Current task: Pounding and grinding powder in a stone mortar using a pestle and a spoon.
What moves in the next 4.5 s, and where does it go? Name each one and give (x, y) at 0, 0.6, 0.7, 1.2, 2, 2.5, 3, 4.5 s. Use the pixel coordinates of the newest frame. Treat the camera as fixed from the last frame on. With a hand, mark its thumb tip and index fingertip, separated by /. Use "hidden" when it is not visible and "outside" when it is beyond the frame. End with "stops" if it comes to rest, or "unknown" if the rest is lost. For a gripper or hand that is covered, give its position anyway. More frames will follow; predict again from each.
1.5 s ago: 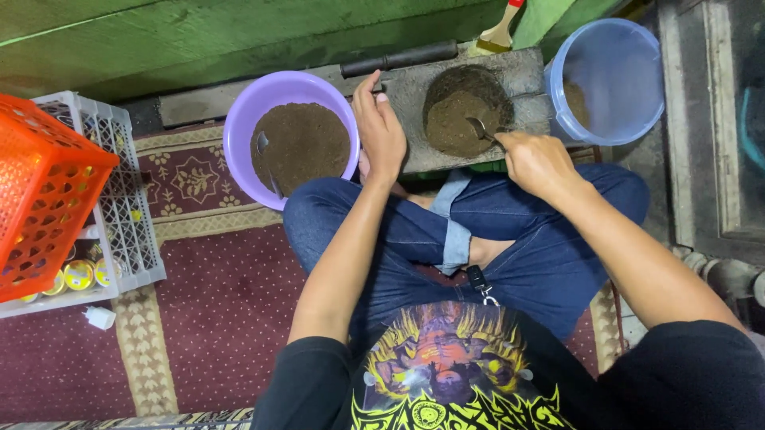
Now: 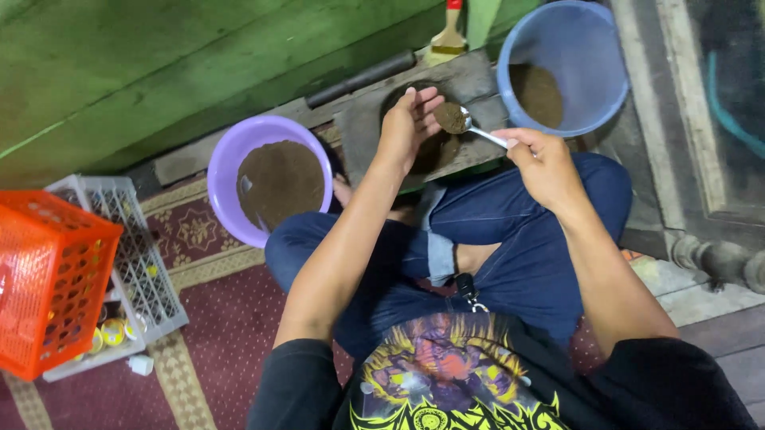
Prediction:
metal spoon: (480, 131) (591, 85) (591, 74) (407, 128) (433, 113) (431, 139) (431, 158) (463, 111)
left hand: (411, 90)/(435, 88) (573, 0)/(568, 17) (555, 8)/(559, 11) (289, 109)/(299, 89) (289, 113)/(301, 90) (290, 120)/(302, 97) (311, 119)/(323, 98) (329, 70)/(343, 51)
right hand: (514, 148)/(494, 134) (614, 111)/(602, 93) (621, 101)/(607, 87) (441, 130)/(419, 123) (470, 122)/(460, 116) (455, 143)/(451, 138) (451, 160)/(445, 155) (503, 136)/(480, 114)

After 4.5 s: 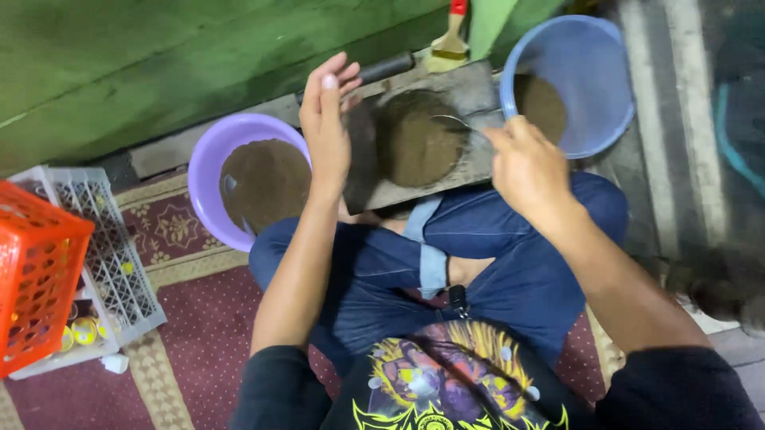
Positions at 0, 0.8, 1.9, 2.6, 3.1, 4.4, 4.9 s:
metal spoon: (466, 125) (423, 139) (451, 154) (438, 171) (440, 162) (434, 121) (439, 130)
left hand: (327, 80)/(343, 58) (286, 101)/(299, 76) (288, 108)/(302, 83) (291, 116)/(304, 93) (354, 126)/(368, 113) (343, 116)/(349, 95) (375, 150)/(383, 131)
right hand: (507, 155)/(484, 130) (456, 143)/(444, 138) (473, 167)/(473, 162) (455, 175)/(449, 166) (462, 164)/(451, 162) (468, 132)/(448, 119) (469, 138)/(448, 119)

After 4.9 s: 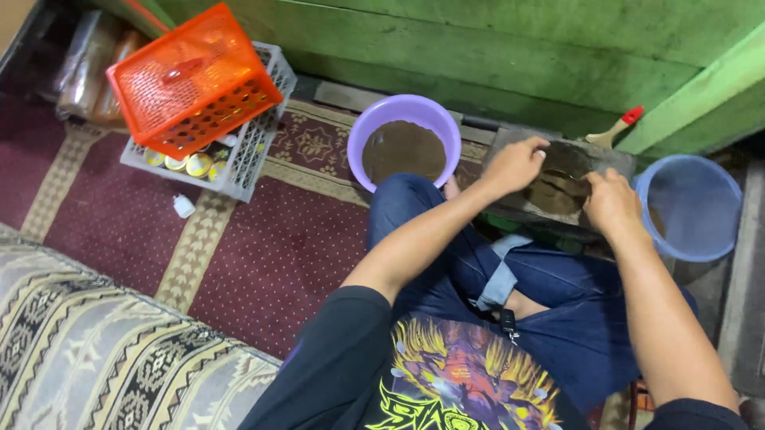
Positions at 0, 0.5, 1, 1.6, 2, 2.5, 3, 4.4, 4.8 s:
metal spoon: (571, 180) (574, 184) (553, 189) (553, 166) (546, 176) (551, 175) (558, 188) (555, 203) (572, 195)
left hand: (540, 151)/(547, 147) (535, 158)/(540, 163) (523, 152)/(525, 151) (520, 154)/(522, 154) (513, 160)/(517, 160) (511, 157)/(517, 157) (521, 155)/(526, 155) (512, 147)/(526, 147) (529, 144)/(537, 146)
right hand: (592, 197)/(582, 177) (597, 203)/(585, 187) (571, 203)/(569, 189) (570, 188)/(565, 173) (576, 191)/(565, 180) (573, 183)/(563, 175) (577, 203)/(573, 203) (575, 204)/(564, 203) (594, 198)/(579, 195)

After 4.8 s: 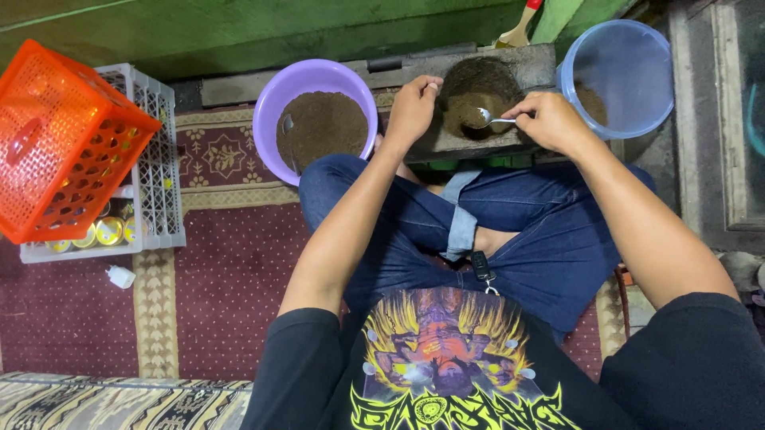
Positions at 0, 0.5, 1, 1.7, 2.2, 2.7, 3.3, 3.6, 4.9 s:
metal spoon: (496, 119) (595, 86) (640, 88) (486, 120) (487, 103) (497, 98) (488, 128) (482, 130) (642, 93)
left hand: (432, 84)/(443, 81) (531, 52)/(561, 69) (602, 38)/(606, 38) (434, 59)/(448, 58) (426, 60)/(441, 58) (434, 64)/(447, 59) (428, 65)/(442, 60) (422, 65)/(436, 60) (635, 41)/(645, 37)
right hand: (519, 115)/(503, 117) (624, 93)/(604, 81) (664, 117)/(657, 100) (516, 125)/(493, 114) (520, 107)/(496, 98) (520, 105)/(518, 105) (507, 126)/(501, 123) (501, 124)/(491, 125) (667, 121)/(660, 106)

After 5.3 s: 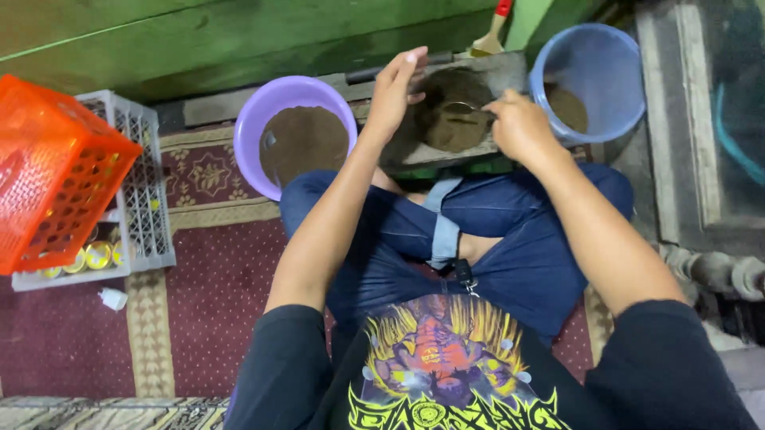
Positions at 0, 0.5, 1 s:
metal spoon: (471, 107) (450, 106) (467, 98)
left hand: (411, 56)/(428, 49) (395, 83)/(407, 73) (395, 94)/(402, 81)
right hand: (501, 121)/(485, 108) (484, 114)/(462, 104) (498, 113)/(479, 99)

